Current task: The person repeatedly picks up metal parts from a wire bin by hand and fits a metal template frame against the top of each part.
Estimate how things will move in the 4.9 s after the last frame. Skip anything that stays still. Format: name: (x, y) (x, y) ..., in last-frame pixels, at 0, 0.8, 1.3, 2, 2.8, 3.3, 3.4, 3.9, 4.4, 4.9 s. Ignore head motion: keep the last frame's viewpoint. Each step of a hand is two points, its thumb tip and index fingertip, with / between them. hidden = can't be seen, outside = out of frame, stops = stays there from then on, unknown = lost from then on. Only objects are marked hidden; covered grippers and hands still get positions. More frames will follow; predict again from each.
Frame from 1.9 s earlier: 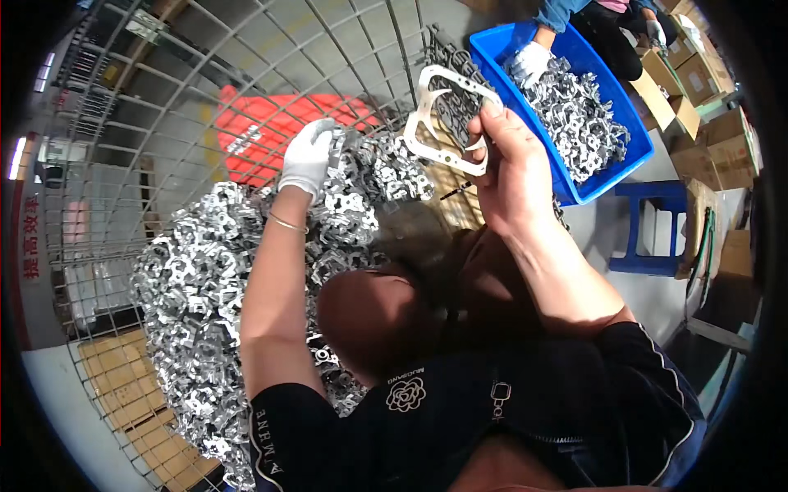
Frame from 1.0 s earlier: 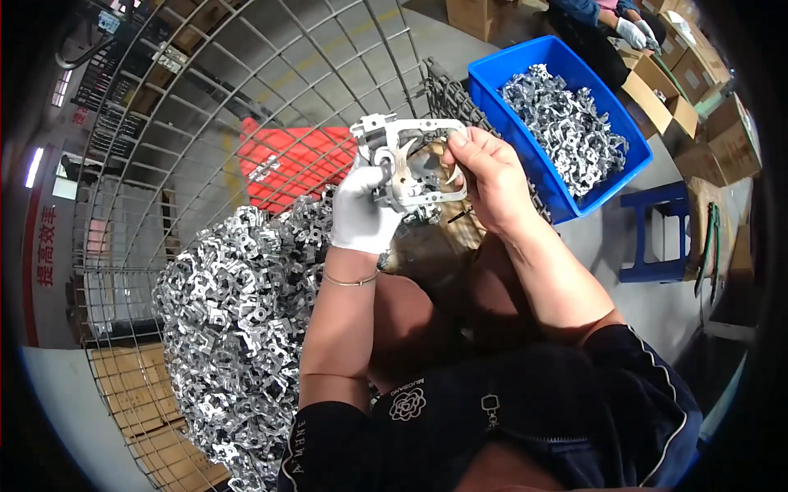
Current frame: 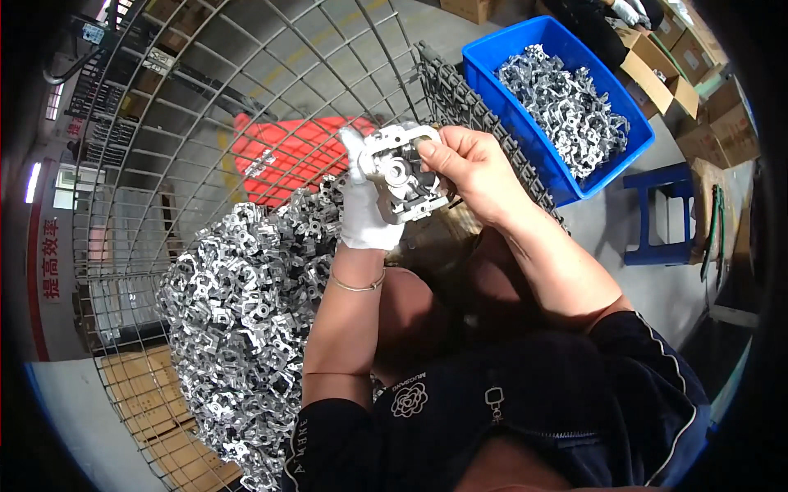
flat metal template frame: (408, 172) (408, 170) (409, 162) (412, 160) (403, 161) (438, 121) (447, 124) (482, 88) (455, 104) (433, 119)
stamped metal bracket: (398, 172) (398, 173) (407, 167) (415, 171) (408, 170) (409, 144) (431, 122) hidden hidden hidden
stamped metal bracket: hidden hidden hidden hidden hidden hidden hidden hidden (411, 163) (375, 145)
left hand: (338, 140)/(408, 133) (348, 129)/(405, 134) (339, 132)/(409, 124) (434, 186)/(431, 143) (431, 172)/(418, 137) (388, 121)/(429, 128) (412, 121)/(440, 124) (420, 101)/(412, 95) (424, 168)/(421, 171) (386, 147)/(378, 142)
right hand: (422, 147)/(427, 171) (417, 142)/(424, 166) (424, 140)/(437, 160) (429, 140)/(454, 163) (420, 144)/(431, 162) (466, 101)/(458, 123) (477, 111)/(464, 128) (520, 80)/(506, 93) (492, 88)/(473, 111) (474, 102)/(463, 116)

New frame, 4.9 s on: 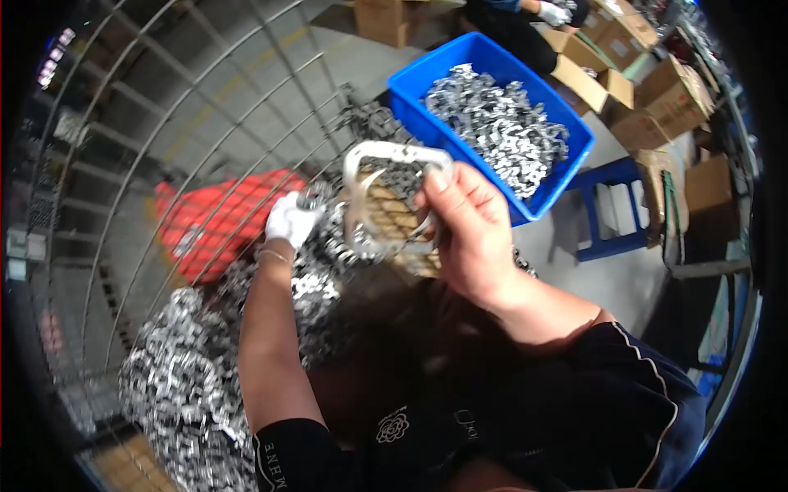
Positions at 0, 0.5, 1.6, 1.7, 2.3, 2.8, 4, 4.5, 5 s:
flat metal template frame: (396, 197) (393, 231) (371, 267) (369, 264) (368, 253) (438, 188) (407, 183) (377, 274) (371, 272)
stamped metal bracket: (314, 200) (337, 258) (364, 275) (361, 270) (370, 263) (519, 118) hidden hidden hidden
stamped metal bracket: hidden hidden hidden hidden hidden hidden (325, 186) (356, 272) (364, 284)
left hand: (326, 202)/(317, 197) (261, 233)/(339, 209) (287, 251)/(367, 219) (284, 245)/(365, 214) (289, 238)/(377, 221) (465, 165)/(470, 123) (330, 180)/(327, 166) (282, 247)/(353, 222) (286, 270)/(374, 237)
right hand: (444, 172)/(431, 189) (421, 196)/(419, 221) (381, 235)/(388, 258) (380, 233)/(388, 257) (383, 222)/(390, 247) (480, 168)/(462, 192) (455, 159)/(443, 180) (401, 232)/(401, 258) (384, 246)/(394, 268)

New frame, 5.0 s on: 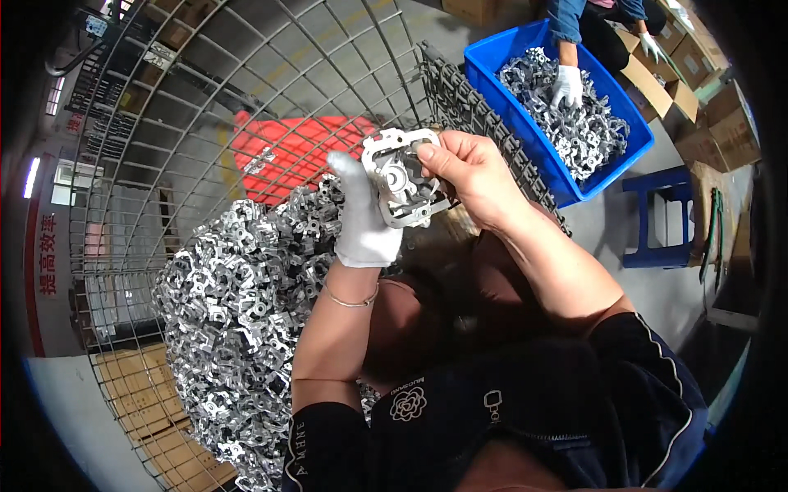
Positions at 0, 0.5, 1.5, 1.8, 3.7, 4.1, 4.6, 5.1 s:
flat metal template frame: (406, 176) (407, 173) (411, 162) (408, 161) (416, 131) (445, 113) (398, 177) (399, 181)
stamped metal bracket: hidden hidden hidden hidden (360, 145) (341, 151) (386, 179) (387, 183)
left hand: (334, 152)/(412, 144) (343, 141)/(410, 137) (355, 133)/(417, 138) (344, 133)/(414, 135) (356, 134)/(360, 126) (291, 121)/(360, 116) (341, 139)/(397, 140) (329, 144)/(407, 141)
right hand: (420, 153)/(427, 177) (416, 146)/(423, 169) (422, 133)/(429, 159) (425, 134)/(431, 155) (451, 110)/(441, 128) (474, 103)/(466, 119) (423, 152)/(423, 171) (415, 157)/(421, 178)

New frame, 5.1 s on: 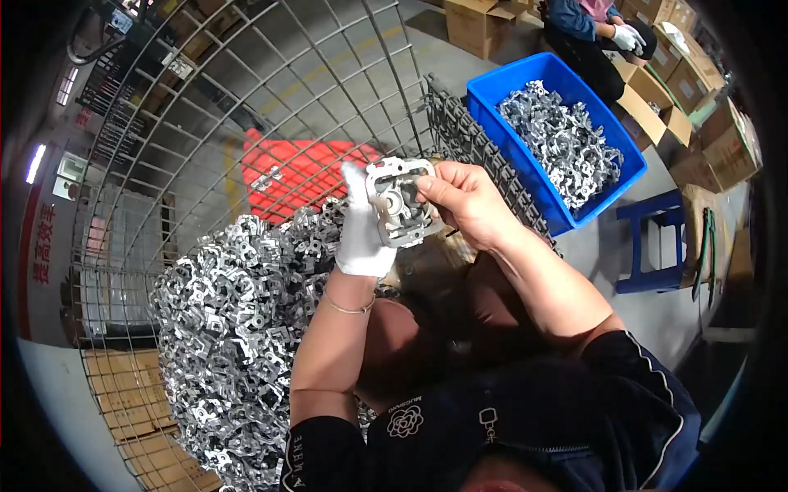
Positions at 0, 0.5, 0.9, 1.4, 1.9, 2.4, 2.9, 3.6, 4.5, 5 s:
flat metal template frame: (405, 200) (406, 189) (429, 181) (503, 117) (482, 133) (456, 136) (410, 166) (399, 210) (445, 164) (485, 126)
stamped metal bracket: (394, 202) (397, 195) (489, 125) hidden hidden hidden hidden hidden hidden hidden
stamped metal bracket: hidden hidden hidden hidden hidden (328, 144) (358, 189) (390, 211) (488, 110) hidden
left hand: (344, 163)/(413, 165) (345, 156)/(418, 159) (431, 106)/(476, 125) (413, 184)/(399, 174) (413, 225)/(414, 227) (327, 133)/(323, 130) (302, 162)/(361, 148) (339, 173)/(407, 168) (430, 94)/(470, 102) (413, 178)/(399, 165)
right hand: (420, 179)/(424, 199) (420, 167)/(423, 187) (466, 159)/(454, 178) (518, 117)/(502, 123) (498, 125)/(482, 132) (483, 128)/(476, 142) (438, 142)/(432, 160) (415, 184)/(420, 206) (477, 153)/(464, 168) (509, 124)/(492, 132)

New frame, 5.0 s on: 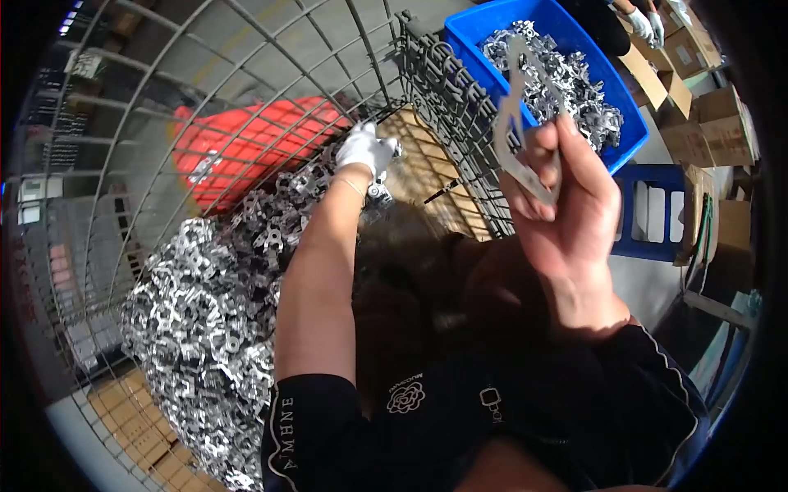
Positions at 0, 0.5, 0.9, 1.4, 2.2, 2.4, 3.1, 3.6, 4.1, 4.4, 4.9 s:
flat metal template frame: (531, 121) (497, 137) (491, 151) (454, 154) (405, 266) (403, 264) (418, 221) (505, 146) (496, 147) (475, 158) (453, 186)
stamped metal bracket: hidden hidden (366, 164) (310, 132) (377, 241) (381, 245) (390, 216) hidden hidden hidden hidden
stamped metal bracket: hidden hidden hidden hidden hidden hidden hidden hidden hidden (328, 216) (264, 172)
left hand: (384, 140)/(366, 123) (389, 159)/(387, 155) (375, 167)/(376, 168) (328, 148)/(314, 127) (310, 215)/(381, 191) (311, 229)/(381, 190) (306, 180)/(404, 158) (394, 42)/(387, 45) (335, 234)/(326, 211) (331, 226)/(325, 212) (211, 169)/(268, 136)
right hand: (566, 122)/(546, 138) (538, 122)/(507, 147) (538, 132)/(515, 165) (512, 135)/(497, 161) (438, 226)/(433, 253) (434, 224)/(429, 250) (458, 191)/(445, 220) (573, 150)/(556, 154) (564, 136)/(530, 158) (543, 149)/(519, 163) (507, 161)/(486, 189)

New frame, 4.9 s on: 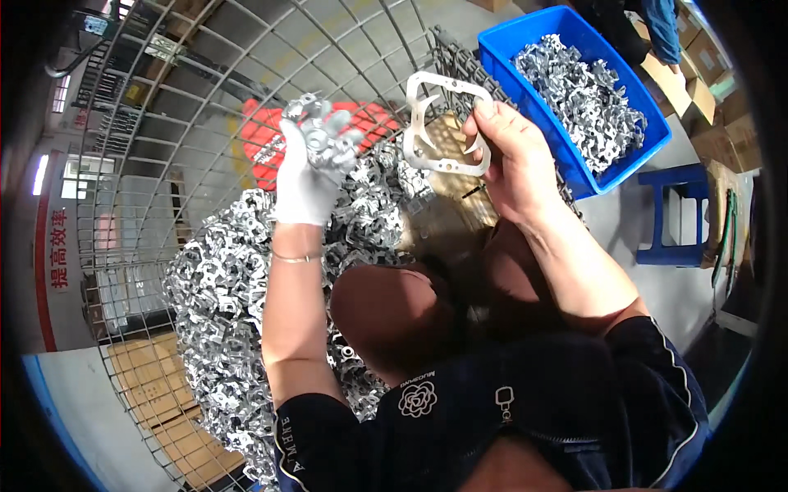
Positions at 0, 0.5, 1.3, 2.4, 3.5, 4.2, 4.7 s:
flat metal template frame: (447, 124) (414, 181) (415, 171) (473, 115) (445, 138) (413, 183) (411, 178)
stamped metal bracket: (323, 133) (399, 178) (405, 173) hidden hidden hidden hidden
stamped metal bracket: hidden hidden hidden hidden (369, 148) (406, 182) (402, 183)
left hand: (285, 124)/(327, 110) (337, 146)/(419, 141) (362, 146)/(410, 137) (372, 231)/(357, 214) (344, 115)/(376, 112) (337, 126)/(431, 137) (334, 132)/(423, 140)
right hand: (482, 106)/(470, 126) (442, 151)/(440, 176) (428, 146)/(433, 168) (515, 93)/(495, 113) (478, 116)/(472, 139) (434, 155)/(438, 180) (425, 155)/(432, 177)

